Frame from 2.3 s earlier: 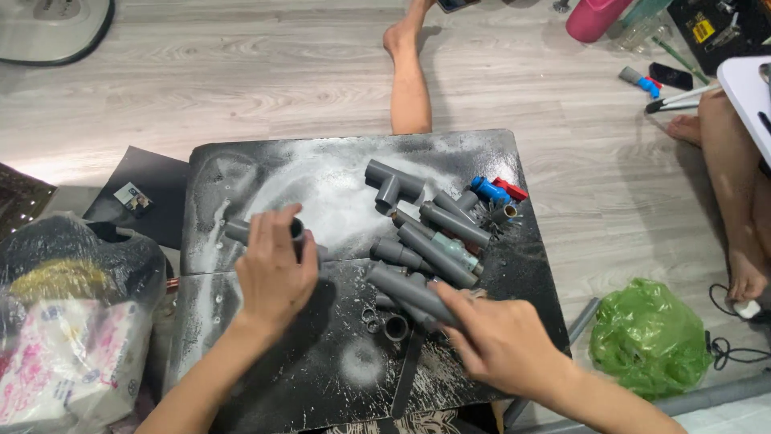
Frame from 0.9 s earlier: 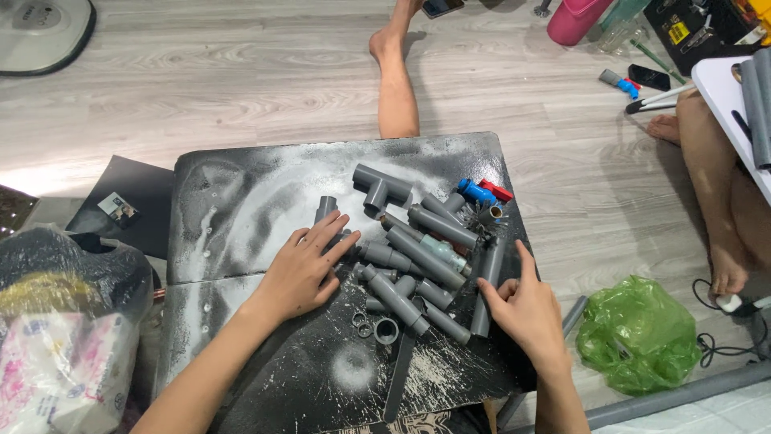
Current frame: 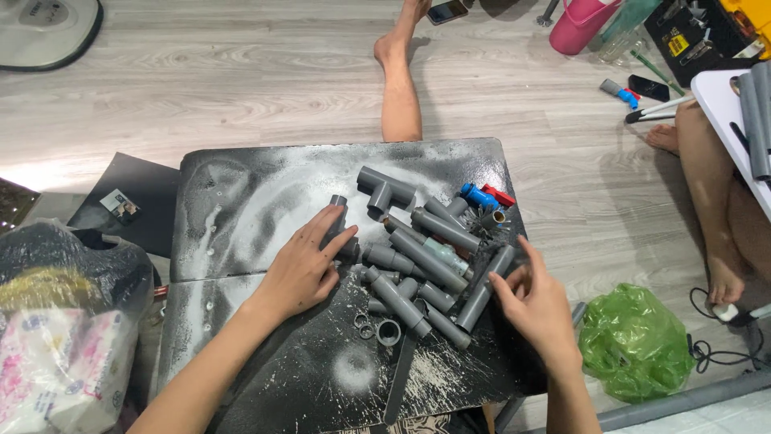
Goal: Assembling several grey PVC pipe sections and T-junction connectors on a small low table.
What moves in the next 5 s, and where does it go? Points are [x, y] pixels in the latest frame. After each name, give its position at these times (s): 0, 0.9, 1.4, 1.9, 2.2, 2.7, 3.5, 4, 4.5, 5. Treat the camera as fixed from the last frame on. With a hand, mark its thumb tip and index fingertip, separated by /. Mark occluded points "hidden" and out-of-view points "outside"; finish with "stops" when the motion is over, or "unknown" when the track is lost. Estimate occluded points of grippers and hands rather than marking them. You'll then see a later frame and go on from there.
grey PVC T-junction with short stub: [336, 227] [339, 233] [343, 233] [345, 231] [346, 228] [346, 227] [342, 226] [334, 222] [318, 243] [313, 251]
long grey PVC pipe: [485, 287] [538, 284] [422, 235] [425, 236] [430, 236] [431, 238] [439, 235] [444, 247] [410, 267] [404, 270]
left hand: [330, 266]/[353, 225] [334, 260]/[336, 218] [338, 262]/[340, 226] [340, 261]/[341, 225] [339, 263]/[342, 225] [339, 262]/[343, 224] [320, 248]/[334, 209] [330, 248]/[321, 199] [348, 261]/[339, 232] [349, 271]/[333, 236]
right hand: [490, 278]/[516, 238] [533, 266]/[535, 222] [418, 249]/[404, 217] [423, 263]/[417, 229] [442, 254]/[438, 244] [442, 253]/[441, 246] [451, 252]/[442, 222] [440, 263]/[431, 236] [423, 281]/[411, 253] [415, 285]/[405, 255]

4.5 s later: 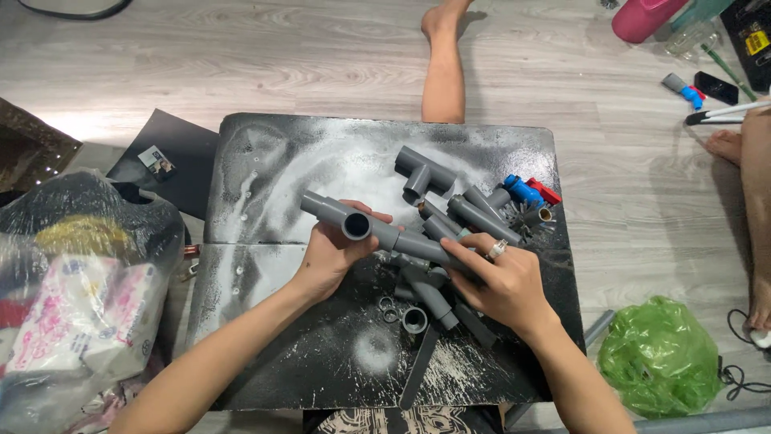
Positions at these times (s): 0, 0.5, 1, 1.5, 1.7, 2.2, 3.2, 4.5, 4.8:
grey PVC T-junction with short stub: [349, 221] [345, 228] [349, 247] [352, 249] [351, 242] [346, 262] [336, 337] [331, 359] [326, 344]
long grey PVC pipe: [441, 254] [435, 257] [432, 269] [435, 274] [433, 268] [431, 274] [419, 318] [415, 335] [410, 325]
left hand: [378, 241]/[371, 211] [379, 252]/[365, 215] [388, 272]/[380, 230] [391, 274]/[384, 239] [391, 270]/[383, 236] [383, 279]/[373, 248] [385, 348]/[409, 302] [384, 362]/[396, 319] [376, 353]/[391, 309]
right hand: [453, 270]/[444, 240] [444, 273]/[438, 242] [438, 283]/[433, 253] [436, 287]/[433, 258] [434, 284]/[431, 253] [438, 288]/[436, 255] [432, 324]/[431, 293] [425, 338]/[423, 307] [416, 335]/[419, 302]

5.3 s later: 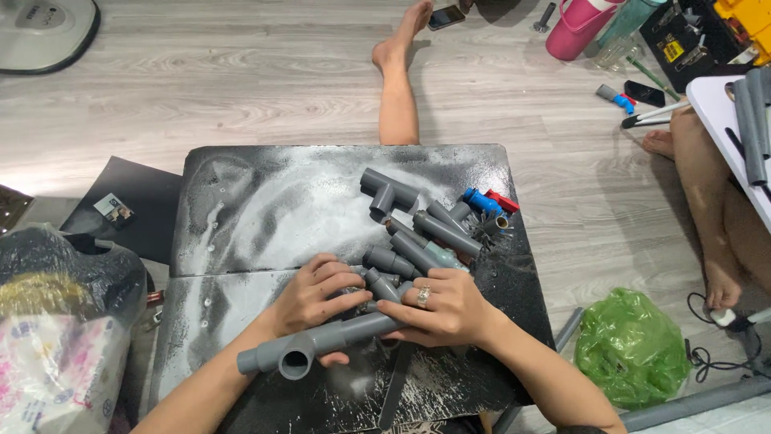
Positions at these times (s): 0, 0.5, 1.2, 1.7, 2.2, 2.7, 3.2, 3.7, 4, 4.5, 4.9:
grey PVC T-junction with short stub: [293, 353] [286, 357] [285, 239] [290, 206] [309, 221] [348, 296] [371, 308] stops
long grey PVC pipe: [367, 325] [362, 322] [364, 288] [280, 311] [275, 322] [260, 371] [271, 374] [276, 379] [278, 383] [286, 380] [292, 390]
grey PVC T-junction: [389, 190] [389, 190] [389, 190] [389, 190] [374, 183] [439, 238] [433, 254] [431, 261] [433, 261] [428, 250] [426, 252]
left hand: [354, 364]/[366, 295] [346, 362]/[350, 293] [321, 270]/[320, 237] [291, 225]/[280, 168] [310, 249]/[312, 183] [343, 295]/[373, 254] [365, 328]/[393, 276] [369, 334]/[393, 276] [370, 337]/[396, 281] [368, 330]/[394, 261] [370, 331]/[396, 259]
right hand: [387, 335]/[382, 304] [382, 333]/[374, 300] [385, 328]/[385, 297] [409, 213]/[418, 172] [375, 209]/[378, 161] [422, 274]/[444, 206] [420, 281]/[423, 235] [417, 287]/[418, 243] [418, 289]/[419, 240] [428, 277]/[431, 224] [425, 278]/[423, 224]

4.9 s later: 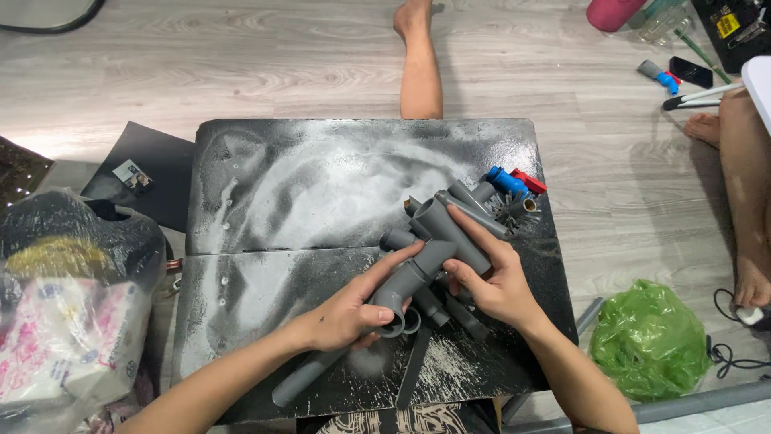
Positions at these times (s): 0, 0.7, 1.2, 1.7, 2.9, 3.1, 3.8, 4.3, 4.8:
grey PVC T-junction with short stub: [394, 295] [394, 293] [386, 275] [329, 208] [336, 211] stops
long grey PVC pipe: [310, 371] [308, 374] [313, 372] [311, 312] [300, 310] stops
grey PVC T-junction: [449, 239] [446, 240] [437, 220] [335, 160] [356, 166] stops
left hand: [391, 318]/[417, 245] [387, 309]/[412, 246] [381, 299]/[397, 228] [329, 207]/[321, 185] [349, 224]/[333, 192] [347, 222]/[334, 188] [341, 220]/[335, 209] [344, 220]/[337, 206] [346, 222]/[336, 197]
right hand: [446, 266]/[447, 210] [438, 265]/[440, 209] [443, 249]/[461, 190] [514, 205]/[533, 185] [494, 223]/[507, 202] [477, 229]/[483, 212] [443, 269]/[442, 230] [430, 270]/[454, 237] [446, 260]/[451, 234]

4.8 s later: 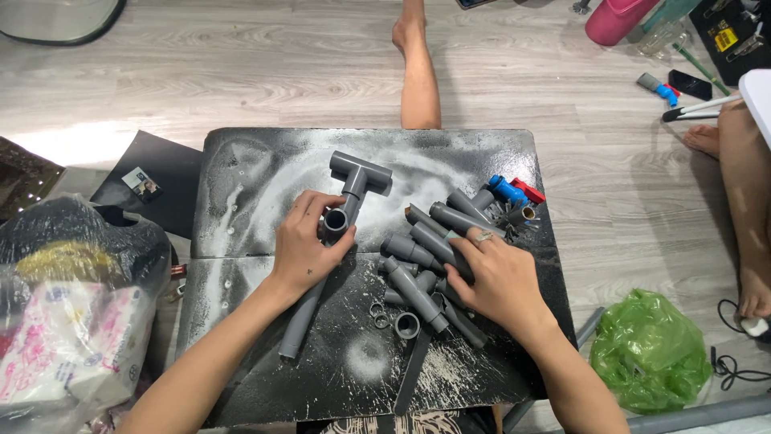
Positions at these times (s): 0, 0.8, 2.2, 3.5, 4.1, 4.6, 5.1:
grey PVC T-junction with short stub: [341, 217] [360, 223] [350, 234] [353, 254] [357, 285] [354, 306] [338, 307]
long grey PVC pipe: [302, 313] [291, 315] [316, 331] [321, 360] [328, 378] [334, 379] [317, 377]
grey PVC T-junction: [360, 172] [393, 182] [368, 190] [375, 188] [379, 208] [372, 220] [365, 224]
short grey PVC pipe: [441, 250] [446, 229] [447, 216] [461, 219] [463, 233] [460, 238] [447, 247]
left hand: [350, 226]/[340, 202] [363, 239]/[360, 206] [360, 265]/[356, 199] [366, 269]/[383, 213] [372, 300]/[384, 210] [365, 241]/[337, 180] [369, 240]/[348, 196]
right hand: [447, 265]/[453, 239] [459, 239]/[454, 223] [478, 229]/[481, 203] [479, 247]/[495, 227] [479, 255]/[496, 243] [473, 259]/[485, 246] [441, 259]/[435, 231]

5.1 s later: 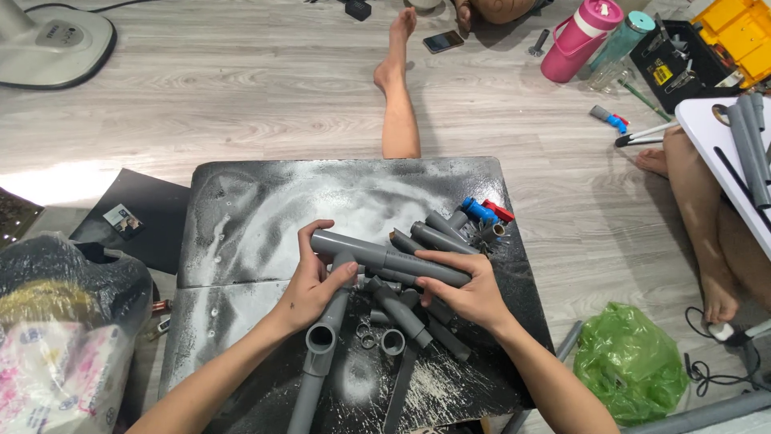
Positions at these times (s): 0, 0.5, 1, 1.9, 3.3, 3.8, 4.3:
grey PVC T-junction with short stub: [324, 334] [322, 333] [264, 262] [286, 173] [341, 189] [344, 184] [343, 180]
long grey PVC pipe: [305, 407] [301, 408] [259, 375] [360, 122] [376, 155] [382, 143] [383, 134]
grey PVC T-junction: [348, 251] [349, 251] [274, 207] [246, 215] [311, 234] stops
short grey PVC pipe: [428, 269] [428, 271] [334, 166] [223, 175] [247, 219] [249, 210] [248, 200]
short grey PVC pipe: [443, 241] [443, 241] [443, 241] [444, 237] [438, 239] [436, 238] [456, 228]
left hand: [352, 266]/[331, 224] [352, 264]/[332, 224] [251, 204]/[277, 209] [249, 214]/[260, 196] [306, 226]/[303, 227] [307, 225]/[305, 218] [308, 224]/[304, 210]
right hand: [422, 281]/[415, 254] [420, 283]/[417, 257] [494, 239]/[500, 218] [454, 250]/[452, 239] [442, 252]/[438, 245] [440, 251]/[443, 234] [446, 240]/[459, 218]

